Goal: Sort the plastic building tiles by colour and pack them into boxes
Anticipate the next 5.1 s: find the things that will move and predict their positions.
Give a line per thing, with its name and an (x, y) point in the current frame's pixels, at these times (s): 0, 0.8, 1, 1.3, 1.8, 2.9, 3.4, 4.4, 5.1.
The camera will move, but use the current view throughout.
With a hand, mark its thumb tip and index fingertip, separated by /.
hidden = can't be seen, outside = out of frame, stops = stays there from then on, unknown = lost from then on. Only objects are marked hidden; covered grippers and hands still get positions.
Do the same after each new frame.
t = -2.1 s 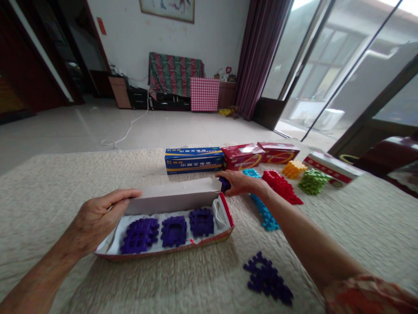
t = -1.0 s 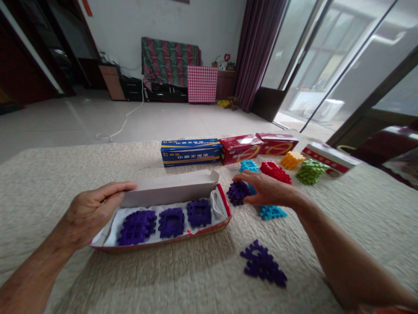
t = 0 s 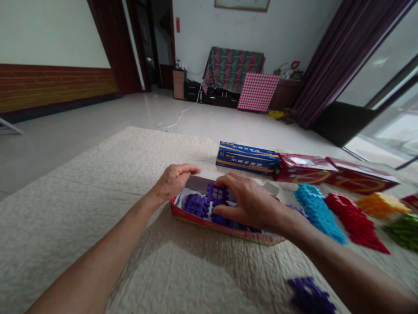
purple square window tile: (218, 194) (197, 205) stops
purple square window tile: (297, 212) (297, 212) (297, 212) (297, 212) (297, 212) (294, 214) (302, 202) (226, 206) (221, 216)
left hand: (190, 174)/(200, 173) (192, 176)/(202, 174) (197, 187)/(207, 178) (196, 195)/(211, 179) (194, 195)/(210, 178) (195, 197)/(206, 177) (198, 197)/(208, 178) (192, 188)/(209, 178) (194, 187)/(204, 178)
right hand: (218, 208)/(216, 189) (279, 195)/(277, 194) (313, 211)/(312, 209) (309, 211)/(307, 207) (308, 211)/(306, 209) (302, 222)/(295, 209) (304, 215)/(303, 200) (231, 221)/(227, 202) (304, 229)/(294, 211)

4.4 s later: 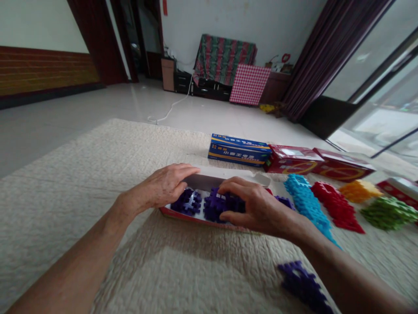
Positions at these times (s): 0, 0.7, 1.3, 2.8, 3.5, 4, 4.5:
purple square window tile: (219, 199) (213, 209) stops
purple square frame tile: (283, 202) (283, 202) (285, 204) (243, 209) stops
purple square window tile: hidden hidden hidden (292, 203) (281, 207) (288, 193) (217, 190)
left hand: (182, 183)/(200, 171) (185, 181)/(195, 172) (187, 182)/(196, 171) (187, 183)/(197, 171) (187, 183)/(197, 171) (187, 178)/(197, 169) (182, 168)/(192, 166)
right hand: (223, 214)/(219, 195) (293, 217)/(284, 201) (293, 213)/(285, 200) (284, 199)/(277, 189) (292, 216)/(280, 206) (292, 205)/(290, 195) (224, 210)/(220, 195)

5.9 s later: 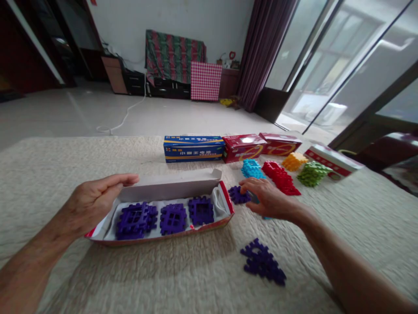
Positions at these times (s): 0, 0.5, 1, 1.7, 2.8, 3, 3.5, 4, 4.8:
purple square window tile: (239, 194) (243, 184) (180, 205) (174, 217) stops
purple square frame tile: hidden (237, 196) (237, 196) (237, 196) (229, 188) (206, 199) (201, 208) stops
solid purple square tile: hidden hidden hidden hidden hidden (232, 200) (232, 200) (238, 195) (212, 191)
right hand: (251, 202)/(241, 196) (248, 194)/(245, 187) (187, 218)/(181, 208) (243, 189)/(241, 184) (230, 201)/(224, 186) (215, 212)/(208, 198) (232, 190)/(226, 180) (245, 201)/(235, 194) (219, 204)/(211, 189)

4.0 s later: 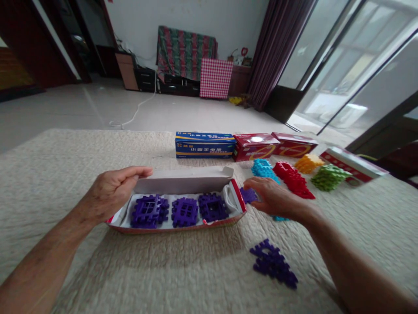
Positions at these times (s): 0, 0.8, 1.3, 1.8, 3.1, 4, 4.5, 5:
solid purple square tile: (248, 194) (225, 188) (174, 198) (147, 209) stops
purple triangular tile: (266, 254) (266, 254) (266, 254) (266, 254) (264, 255) (257, 234) (207, 202) (148, 201)
left hand: (139, 178)/(149, 173) (137, 178)/(152, 173) (136, 175)/(151, 169) (136, 175)/(150, 170) (139, 177)/(145, 169) (138, 175)/(145, 169) (132, 175)/(140, 168) (130, 176)/(142, 167)
right hand: (255, 200)/(245, 193) (233, 201)/(225, 185) (178, 211)/(173, 198) (155, 205)/(154, 194) (282, 278)/(264, 256) (272, 243)/(261, 230) (200, 213)/(193, 197) (146, 210)/(138, 198)

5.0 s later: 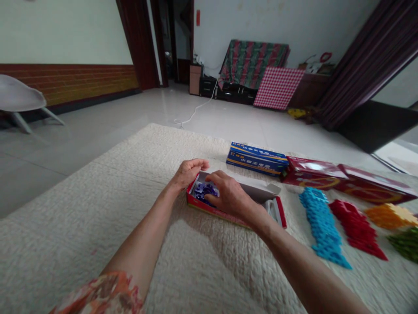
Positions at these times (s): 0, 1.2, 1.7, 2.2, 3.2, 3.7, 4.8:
purple triangular tile: hidden (295, 253) (239, 202) (229, 204) stops
purple triangular tile: (298, 257) (298, 257) (298, 257) (298, 257) (303, 217) (255, 208) (253, 210)
left hand: (201, 169)/(208, 165) (204, 169)/(208, 165) (205, 168)/(209, 165) (205, 168)/(209, 165) (203, 169)/(208, 165) (204, 169)/(209, 165) (193, 163)/(195, 157)
right hand: (209, 194)/(205, 185) (310, 261)/(303, 246) (241, 207)/(235, 197) (266, 208)/(262, 202) (301, 226)/(299, 213) (259, 213)/(253, 203) (291, 191)/(286, 189)

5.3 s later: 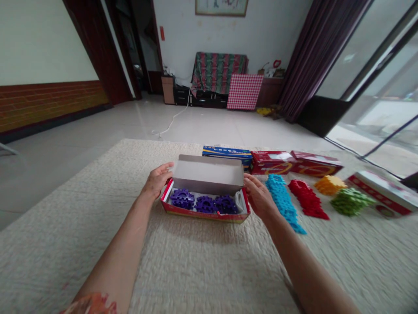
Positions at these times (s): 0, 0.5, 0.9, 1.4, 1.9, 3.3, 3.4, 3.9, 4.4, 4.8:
red and yellow-green cardboard box: (206, 196) (206, 197) (206, 200) (207, 198) (206, 202) stops
left hand: (174, 174)/(174, 164) (170, 176)/(172, 170) (167, 182)/(171, 177) (171, 182)/(171, 172) (171, 185)/(170, 180) (160, 198)/(165, 183) (163, 199)/(166, 184) (165, 201)/(167, 191) (164, 200)/(167, 191) (166, 196)/(168, 193)
right hand: (245, 179)/(242, 175) (245, 187)/(241, 179) (244, 190)/(242, 181) (245, 187)/(242, 182) (244, 195)/(242, 189) (249, 203)/(244, 193) (249, 203)/(244, 193) (249, 206)/(244, 196) (246, 206)/(243, 197) (243, 209)/(243, 202)

